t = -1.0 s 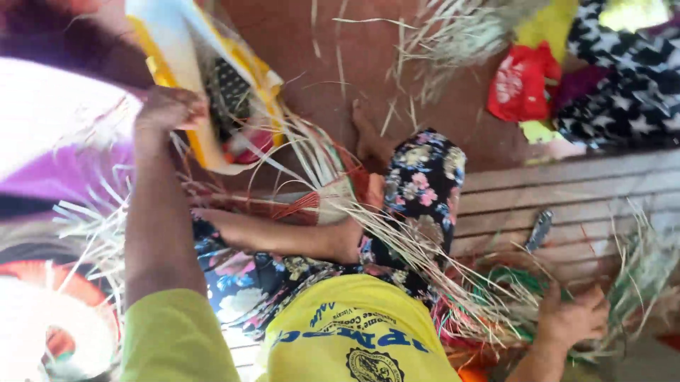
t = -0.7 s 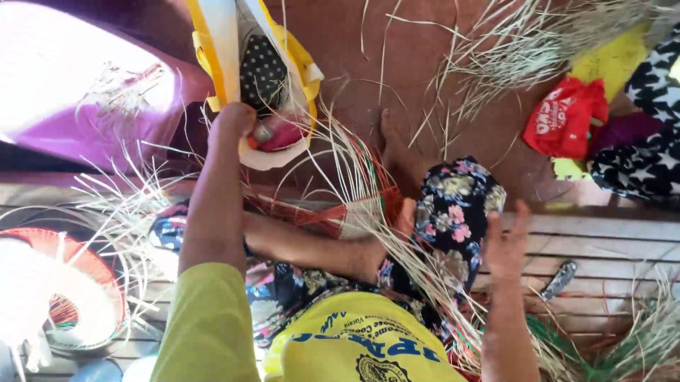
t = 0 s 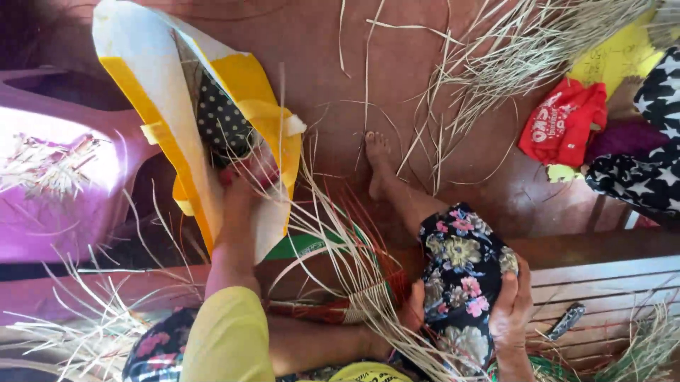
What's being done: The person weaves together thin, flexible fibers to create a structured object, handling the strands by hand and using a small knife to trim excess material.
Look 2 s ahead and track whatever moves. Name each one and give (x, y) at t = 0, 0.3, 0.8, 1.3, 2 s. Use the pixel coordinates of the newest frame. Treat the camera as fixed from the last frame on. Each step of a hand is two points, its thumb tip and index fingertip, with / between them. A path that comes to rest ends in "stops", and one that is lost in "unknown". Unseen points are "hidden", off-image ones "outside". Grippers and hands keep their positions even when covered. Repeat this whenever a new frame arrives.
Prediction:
small clear plastic bottle: (258, 167) (258, 169) outside outside outside
left hand: (268, 184)/(249, 162) (251, 186)/(236, 161) outside outside outside
right hand: (517, 272)/(514, 253) (512, 269)/(521, 250) outside outside outside

